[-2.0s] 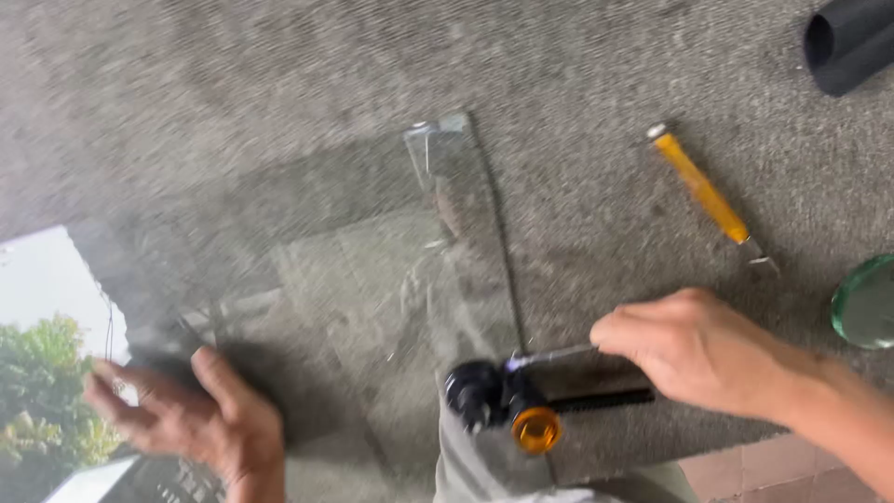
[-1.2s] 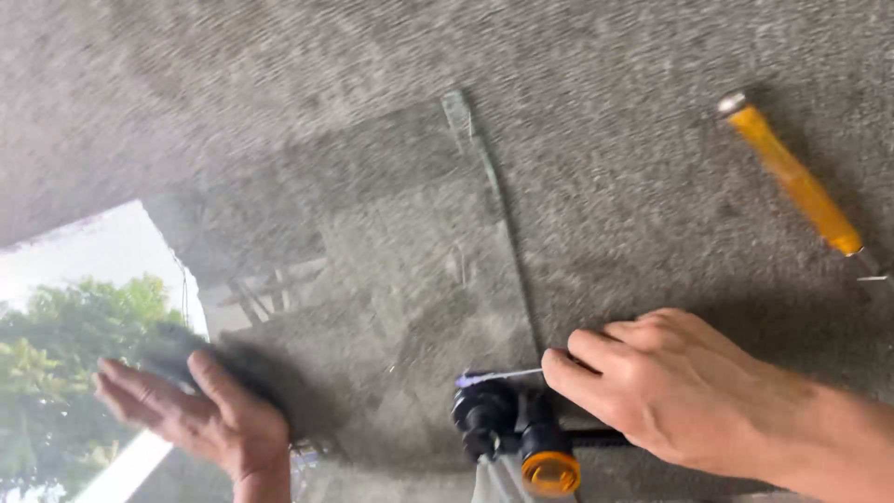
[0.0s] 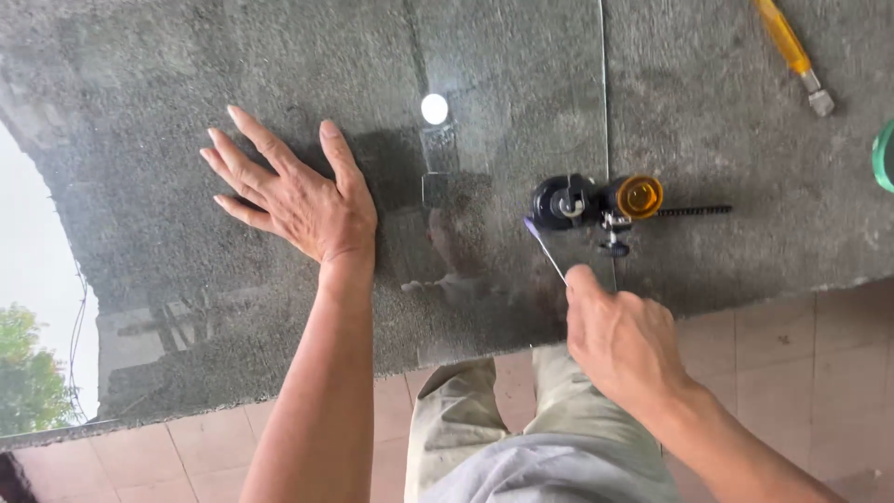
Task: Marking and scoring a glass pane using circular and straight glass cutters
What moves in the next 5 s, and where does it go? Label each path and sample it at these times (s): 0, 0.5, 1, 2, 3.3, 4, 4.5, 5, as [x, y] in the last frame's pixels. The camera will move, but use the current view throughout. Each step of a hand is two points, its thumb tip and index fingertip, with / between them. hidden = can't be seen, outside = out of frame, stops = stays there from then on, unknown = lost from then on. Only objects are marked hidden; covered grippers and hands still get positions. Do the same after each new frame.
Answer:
black circular glass cutter with suction cup and orange knob: [608, 205] [608, 205] [608, 205] [598, 212] [548, 214] [592, 175] [600, 207] [594, 219]
thin metal swab with purple tip: [548, 253] [577, 299] [431, 72] [421, 89] stops
left hand: [327, 124]/[231, 113] [323, 124]/[225, 112] [346, 128]/[240, 111] [449, 143]/[418, 95] [313, 173]/[229, 151] [321, 174]/[227, 154] [439, 214]/[395, 153] [569, 241]/[561, 171]
right hand: [584, 298]/[588, 307] [612, 348]/[610, 350] [476, 82]/[488, 83] [664, 213]/[676, 214] [490, 265]/[504, 275] [597, 135]/[673, 63] [634, 206]/[708, 181] [623, 232]/[687, 203]

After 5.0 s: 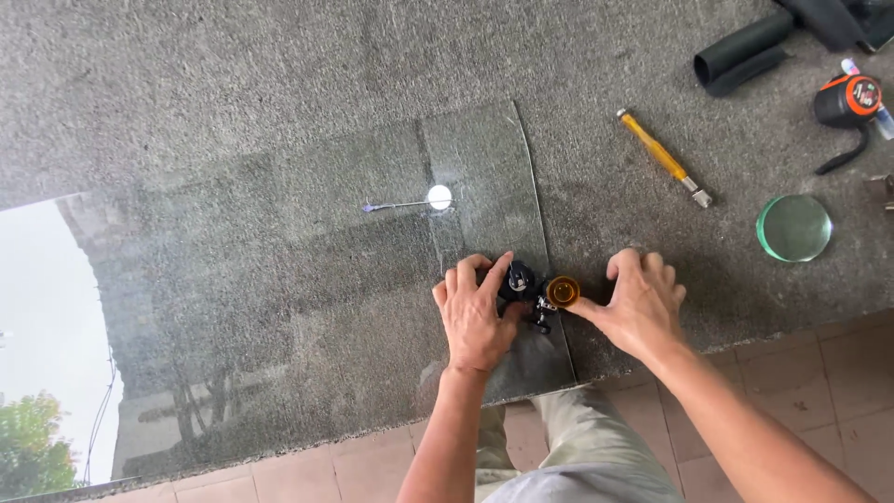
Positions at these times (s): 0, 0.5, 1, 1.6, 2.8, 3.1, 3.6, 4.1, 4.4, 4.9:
black circular glass cutter with suction cup and orange knob: [542, 291] [524, 300] [546, 295] [587, 407] [551, 346] [554, 359] [553, 373] [555, 377] [559, 372] [560, 358]
yellow-handled straight glass cutter: [662, 156] [662, 156] [662, 156] [578, 283] [633, 228] stops
left hand: [524, 309]/[509, 256] [524, 308]/[509, 258] [530, 313]/[520, 265] [571, 428]/[576, 409] [548, 369]/[541, 334] [547, 378]/[526, 326] [532, 364]/[529, 329] [531, 355]/[529, 332] [518, 368]/[531, 326] [549, 371]/[525, 322]
right hand: [563, 300]/[612, 276] [513, 288]/[506, 269] [595, 182]/[609, 174] [597, 292]/[599, 281] [595, 343]/[598, 335] [612, 367]/[617, 349] [637, 373]/[634, 367] [639, 351]/[633, 348] [636, 347]/[631, 343] [632, 340]/[629, 338]

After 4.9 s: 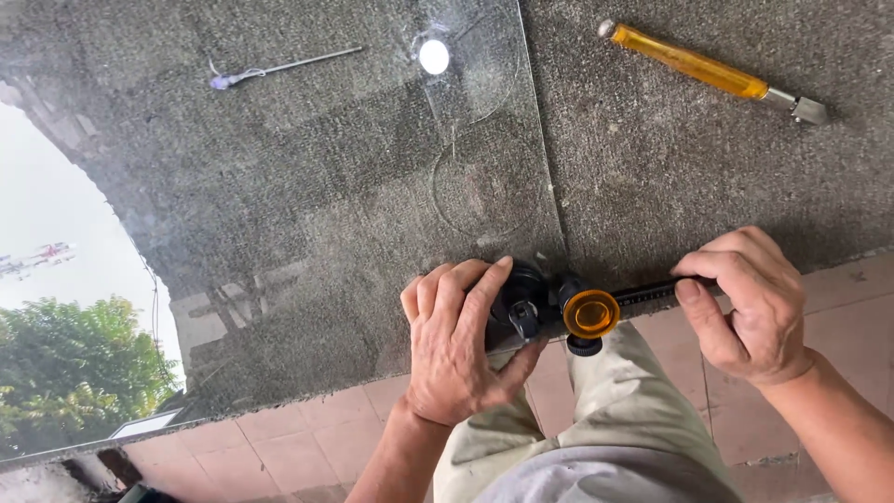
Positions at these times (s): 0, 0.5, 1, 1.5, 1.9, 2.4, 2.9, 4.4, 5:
black circular glass cutter with suction cup and orange knob: [566, 306] [562, 300] [518, 279] [567, 307] [566, 305] [568, 307] [523, 308] [571, 290] [571, 290]
thin metal swab with purple tip: [286, 66] [286, 66] [286, 66] [286, 66] [286, 66] [286, 66] [286, 66] [293, 58] [574, 187]
left hand: [544, 340]/[507, 264] [528, 326]/[514, 269] [535, 338]/[504, 282] [532, 340]/[506, 271] [531, 329]/[512, 268] [541, 329]/[516, 268] [526, 328]/[515, 267] [252, 270]/[166, 284] [286, 251]/[189, 260]
right hand: [686, 281]/[679, 271] [694, 250]/[694, 251] [486, 162]/[466, 143] [713, 299]/[699, 288] [702, 301]/[698, 291] [633, 322]/[650, 302] [492, 351]/[520, 328] [358, 60]/[353, 30] [662, 177]/[635, 188]

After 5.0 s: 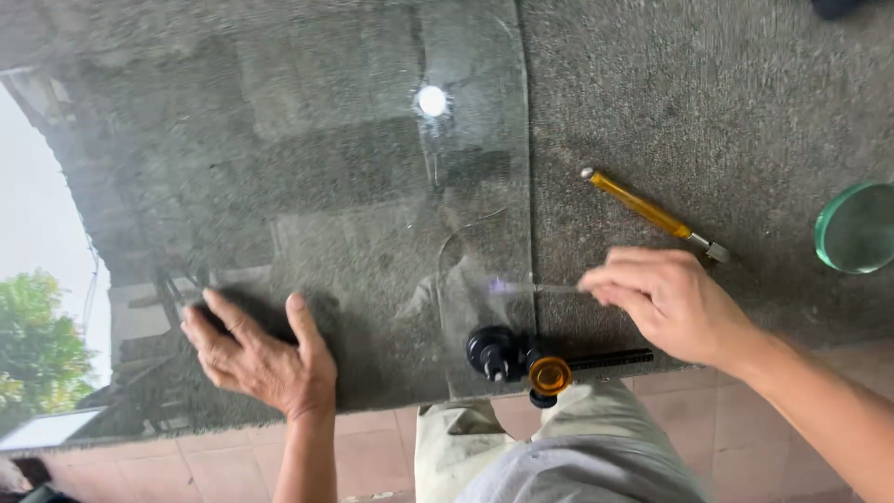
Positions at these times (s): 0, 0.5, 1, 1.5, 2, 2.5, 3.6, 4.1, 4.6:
thin metal swab with purple tip: [538, 288] [570, 320] [529, 308] [471, 386] [455, 380] [509, 400] [419, 136] stops
left hand: [296, 298]/[208, 296] [317, 283]/[234, 273] [300, 294]/[215, 287] [288, 306]/[192, 304] [293, 306]/[198, 299] [291, 311]/[200, 300] [293, 302]/[192, 304] [302, 299]/[216, 293] [297, 294]/[233, 287]
right hand: [601, 289]/[582, 294] [630, 317]/[638, 335] [597, 305]/[593, 316] [517, 443]/[510, 438] [461, 429]/[456, 423] [509, 446]/[504, 443] [527, 237]/[531, 237] [606, 348]/[617, 346] [600, 349]/[608, 346]

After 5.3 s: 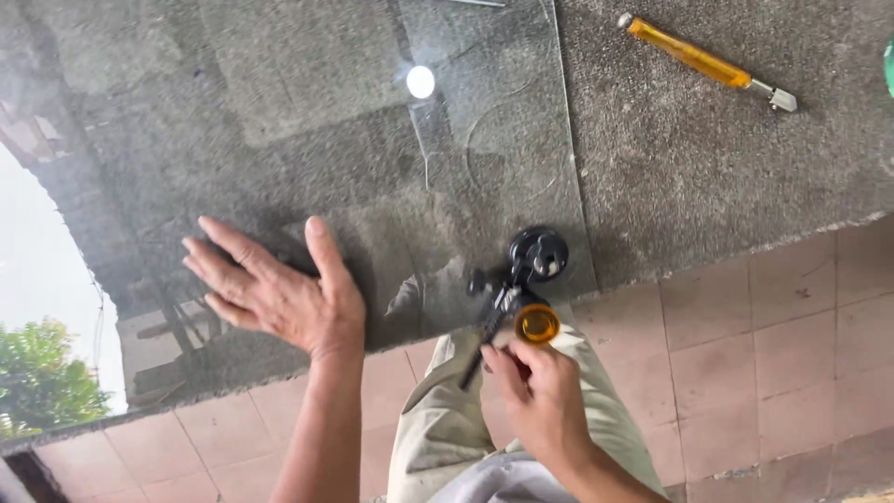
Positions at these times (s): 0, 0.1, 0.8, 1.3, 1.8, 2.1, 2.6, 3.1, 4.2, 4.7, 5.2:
black circular glass cutter with suction cup and orange knob: [524, 286] [522, 286] [469, 342] [547, 226] [587, 243] [578, 241] [562, 276] [531, 232] [239, 169] [255, 172] [255, 172]
thin metal swab with purple tip: [468, 3] [468, 3] [468, 3] [468, 3] [468, 3] [468, 3] [468, 3] [468, 3] [468, 3] outside outside
yellow-handled straight glass cutter: [705, 61] [705, 61] [705, 61] [705, 61] [705, 61] [705, 61] [705, 61] [704, 52] [622, 252] [706, 79] [693, 80]
left hand: [315, 222]/[204, 226] [311, 225]/[198, 230] [244, 217]/[125, 231] [251, 213]/[132, 226] [259, 215]/[132, 220] [301, 229]/[157, 212] [561, 287]/[536, 246] [540, 276]/[517, 248] [257, 199]/[182, 211] [420, 45]/outside [171, 44]/[154, 36]
right hand: [493, 357]/[495, 374] [482, 364]/[506, 395] [499, 317]/[425, 279] [518, 193]/[571, 78] [616, 248]/[701, 218] [640, 241]/[710, 204] [527, 276]/[536, 247] [694, 87]/[731, 57] [635, 267]/[643, 259] [712, 101]/[737, 89] [700, 98]/[728, 87]

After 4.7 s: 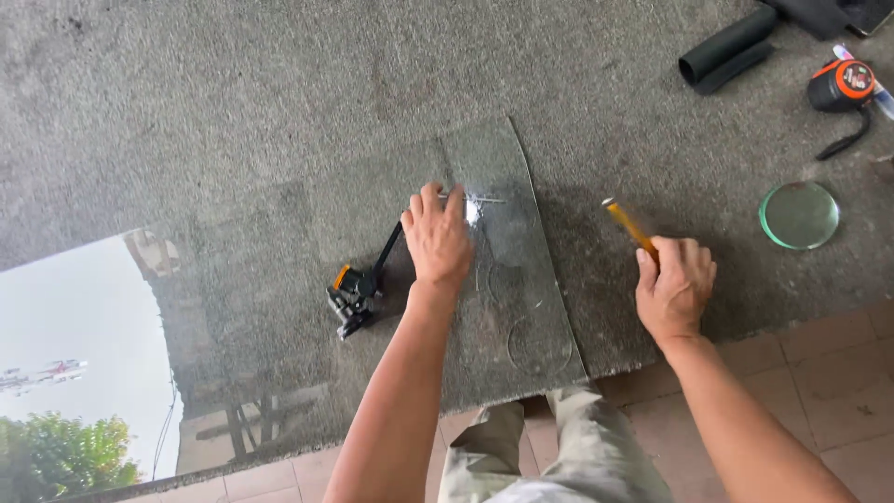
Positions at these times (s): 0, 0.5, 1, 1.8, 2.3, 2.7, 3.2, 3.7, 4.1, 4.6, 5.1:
thin metal swab with purple tip: [468, 198] [329, 191] [309, 272] stops
yellow-handled straight glass cutter: [640, 236] [635, 233] [641, 193] [493, 133] [480, 133] [464, 139] [462, 136] [465, 139] [473, 151] [479, 180] [482, 216]
left hand: [460, 225]/[456, 203] [327, 228]/[321, 226] [276, 281]/[254, 289] [282, 265]/[232, 272] [281, 265]/[232, 272] [280, 265]/[231, 273] [279, 264]/[231, 273] stops
right hand: [640, 252]/[653, 245] [637, 248]/[652, 241] [621, 210]/[624, 222] [464, 130]/[470, 141] [453, 137]/[451, 135] [435, 134]/[445, 142] [437, 133]/[445, 144] [444, 136]/[453, 146] [454, 146]/[462, 157] [459, 174]/[465, 185] [460, 206]/[467, 220]

